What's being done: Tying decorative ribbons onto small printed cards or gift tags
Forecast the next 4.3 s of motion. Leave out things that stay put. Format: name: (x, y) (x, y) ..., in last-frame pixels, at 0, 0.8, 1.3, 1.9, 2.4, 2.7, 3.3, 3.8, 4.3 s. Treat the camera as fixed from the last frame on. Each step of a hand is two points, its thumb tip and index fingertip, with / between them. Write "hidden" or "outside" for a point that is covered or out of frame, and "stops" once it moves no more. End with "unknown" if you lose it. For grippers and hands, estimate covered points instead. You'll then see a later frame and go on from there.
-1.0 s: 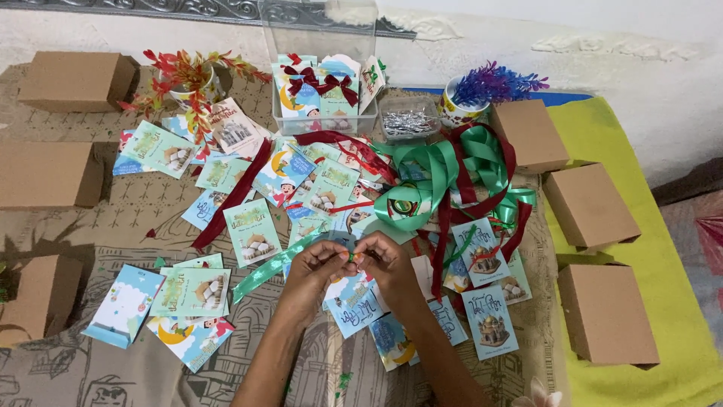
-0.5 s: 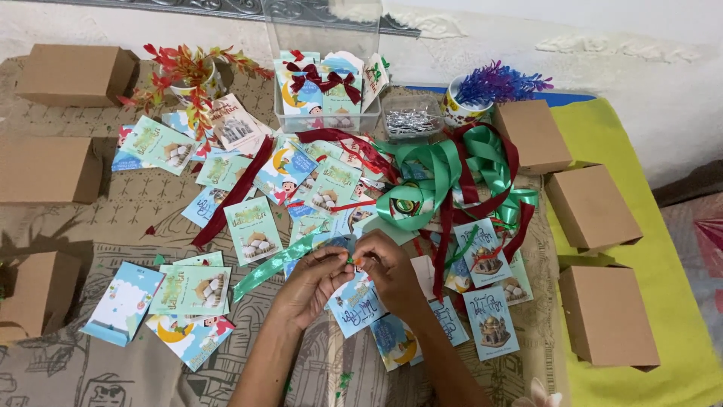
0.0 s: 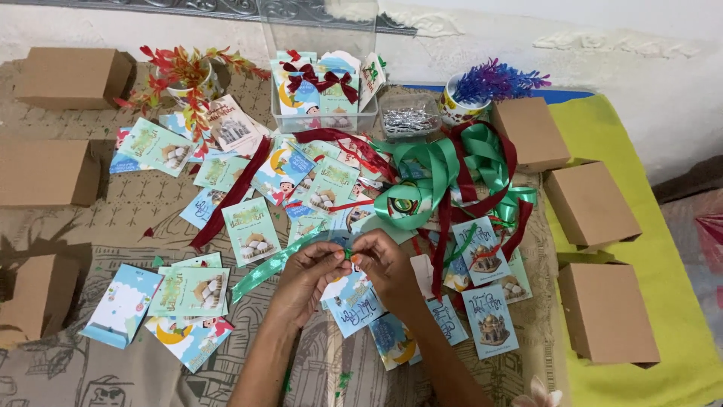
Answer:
thin green ribbon strip: (348, 254) (349, 260) (335, 240) (309, 217) stops
thin green ribbon strip: hidden hidden hidden hidden (363, 245) (359, 244) (348, 248) stops
left hand: (341, 256)/(342, 251) (343, 256)/(345, 254) (330, 247)/(327, 235) (338, 250)/(339, 229) (365, 256)/(357, 236) (357, 257)/(362, 259) (326, 239)/(338, 249) (315, 239)/(327, 235) (310, 237)/(321, 238)
right hand: (359, 252)/(354, 252) (356, 249)/(351, 253) (414, 232)/(410, 220) (448, 225)/(450, 215) (372, 243)/(361, 227) (379, 242)/(370, 218) (369, 247)/(359, 253) (359, 260)/(357, 265) (363, 257)/(363, 258)

